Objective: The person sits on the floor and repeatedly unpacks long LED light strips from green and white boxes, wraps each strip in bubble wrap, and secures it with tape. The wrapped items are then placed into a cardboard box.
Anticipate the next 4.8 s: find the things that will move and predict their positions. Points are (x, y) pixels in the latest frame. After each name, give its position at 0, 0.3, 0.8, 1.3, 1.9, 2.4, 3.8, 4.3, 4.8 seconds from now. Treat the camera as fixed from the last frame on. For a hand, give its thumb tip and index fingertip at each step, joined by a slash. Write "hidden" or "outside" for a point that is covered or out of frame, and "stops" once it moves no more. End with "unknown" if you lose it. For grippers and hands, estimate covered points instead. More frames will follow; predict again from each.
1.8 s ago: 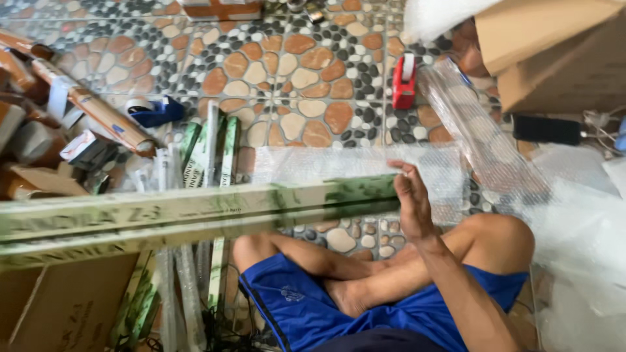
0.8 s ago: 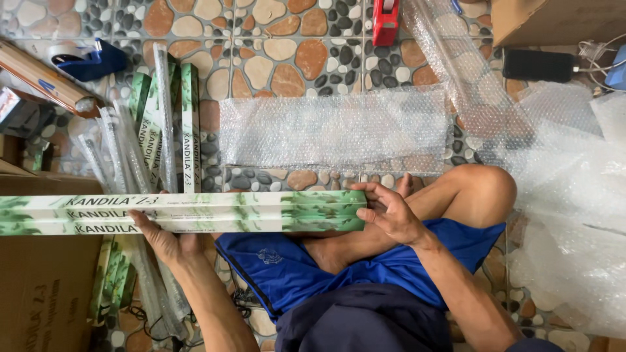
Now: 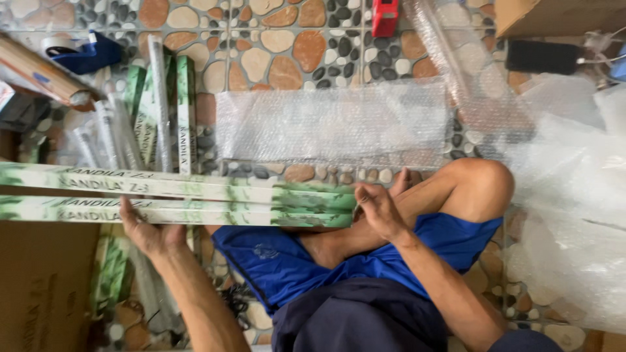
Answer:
pair of long green and white boxes: (171, 198) (191, 203) (174, 202) (172, 202) (164, 205) (243, 266) (105, 212) (110, 210) hidden
black LED light strip with cord: hidden hidden hidden hidden hidden hidden (370, 163) (373, 180) (431, 116)
left hand: (122, 200)/(131, 184) (124, 192)/(135, 182) (122, 194)/(134, 186) (122, 195)/(134, 185) (114, 210)/(123, 197) (219, 276)/(207, 257) (21, 221)/(28, 208) (36, 211)/(40, 207) unknown
right hand: (356, 194)/(348, 209) (347, 211)/(338, 195) (365, 212)/(343, 197) (352, 222)/(344, 201) (347, 197)/(352, 183) (331, 175)/(325, 180) unknown

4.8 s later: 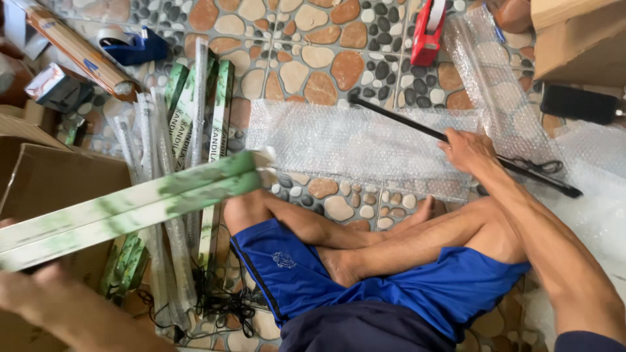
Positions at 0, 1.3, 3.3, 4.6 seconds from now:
pair of long green and white boxes: hidden (162, 221) (93, 136) (131, 175)
black LED light strip with cord: hidden hidden (476, 149) (278, 163)
right hand: (436, 147)/(450, 146) (350, 220)/(352, 219) (536, 180)/(544, 186) (357, 232)/(367, 215)

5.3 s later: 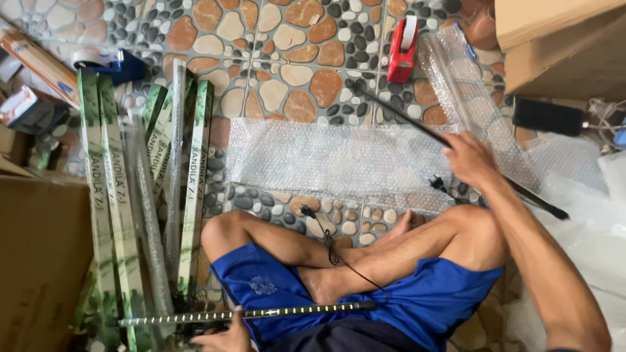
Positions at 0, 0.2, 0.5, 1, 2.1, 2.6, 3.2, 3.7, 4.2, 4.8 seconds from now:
black LED light strip with cord: (458, 149) (500, 68) (438, 71) (319, 76) (329, 173) (327, 174) (331, 176) (333, 174) (334, 170) (336, 180)
black LED light strip with cord: (250, 288) (248, 315) stops
right hand: (449, 155)/(441, 141) (537, 127)/(546, 87) unknown

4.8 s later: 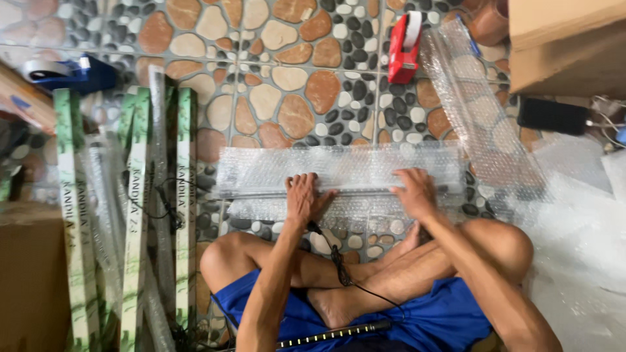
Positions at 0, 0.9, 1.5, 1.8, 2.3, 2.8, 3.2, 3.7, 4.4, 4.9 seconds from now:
black LED light strip with cord: (337, 193) (321, 176) (292, 152) (302, 160) (312, 160) (318, 173) (309, 182) (327, 175) (319, 190) (321, 179)
bubble wrap sheet: (339, 173) (322, 174) (293, 149) (303, 156) (313, 157) (320, 171) (310, 180) (329, 173) (321, 192) (322, 180)
red tape dispenser: (404, 49) (404, 49) (402, 41) (380, 73) (375, 90) (379, 84) (372, 80) (377, 89) (373, 103) (359, 104)
left hand: (339, 198)/(318, 184) (319, 180)/(317, 173) (275, 239)/(255, 244) (298, 239)/(299, 233) (304, 239)/(303, 232) (317, 254)/(315, 242) (321, 253)/(317, 248) (336, 237)/(327, 228) (342, 226)/(333, 218) (342, 217)/(333, 215)
right hand: (389, 193)/(391, 177) (366, 184)/(362, 166) (387, 53)/(425, 50) (379, 100)/(394, 92) (395, 118)/(397, 122) (328, 132)/(340, 133) (374, 98)/(384, 92) (393, 115)/(397, 120) (411, 117)/(413, 116) (413, 110)/(419, 111)

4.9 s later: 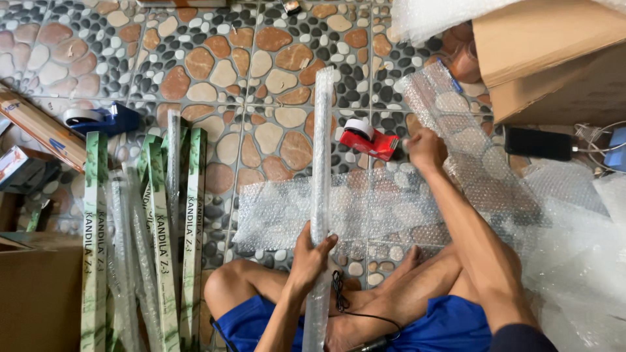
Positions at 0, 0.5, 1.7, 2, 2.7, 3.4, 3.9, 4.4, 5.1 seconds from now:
black LED light strip with cord: (320, 210) (323, 207) (255, 207) (254, 215) (151, 259) hidden hidden hidden hidden
black LED light strip with cord: (367, 346) (367, 346) (367, 346) (367, 346) outside outside (356, 257) (328, 246) (337, 237)
bubble wrap sheet: (320, 210) (323, 207) (255, 207) (254, 215) (151, 259) hidden hidden hidden hidden
left hand: (340, 245)/(332, 244) (340, 262)/(331, 259) (270, 216)/(256, 198) (267, 211)/(258, 201) (162, 278)/(154, 274) (210, 274)/(172, 235) (239, 264)/(254, 228) (229, 241)/(229, 235) (317, 235)/(319, 223)
right hand: (405, 145)/(411, 147) (326, 227)/(333, 204) (379, 171)/(380, 172) (281, 275)/(294, 266) outside (230, 334)/(221, 289) (396, 177)/(393, 169) (372, 226)/(373, 214) (364, 230)/(370, 218)

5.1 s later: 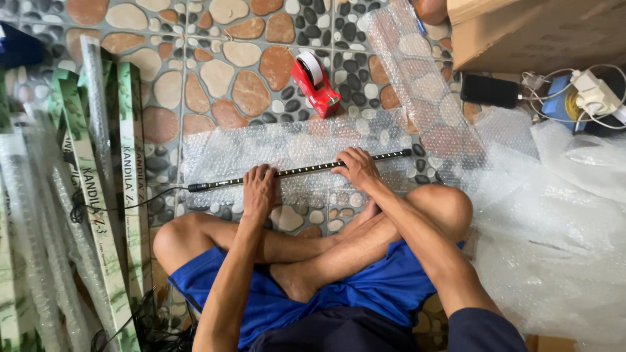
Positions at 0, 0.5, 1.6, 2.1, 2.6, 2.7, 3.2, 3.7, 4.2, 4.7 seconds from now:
black LED light strip with cord: (301, 170) (307, 167) (307, 172) (302, 150) (267, 169) (228, 189) (274, 175) (273, 174) (280, 172) (277, 149)
bubble wrap sheet: (298, 161) (302, 157) (305, 156) (302, 142) (267, 165) (228, 184) (272, 170) (272, 169) (278, 167) (275, 144)
red tape dispenser: (315, 84) (315, 84) (315, 84) (315, 84) (315, 84) (315, 84) (312, 75) (306, 64) stops
left hand: (278, 181)/(280, 168) (295, 192)/(284, 171) (301, 175)/(281, 175) (311, 161)/(301, 154) (264, 176)/(258, 170) (234, 196)/(227, 193) (270, 219)/(262, 219) (278, 213)/(267, 216) (285, 215)/(284, 211) (293, 172)/(291, 173)
right hand: (327, 174)/(333, 161) (328, 190)/(334, 185) (333, 177)/(340, 163) (310, 165)/(318, 135) (316, 161)/(309, 146) (316, 130)/(324, 133) (326, 94)/(332, 91) (337, 115)/(345, 116) (308, 96)/(324, 94) (326, 94)/(329, 90)

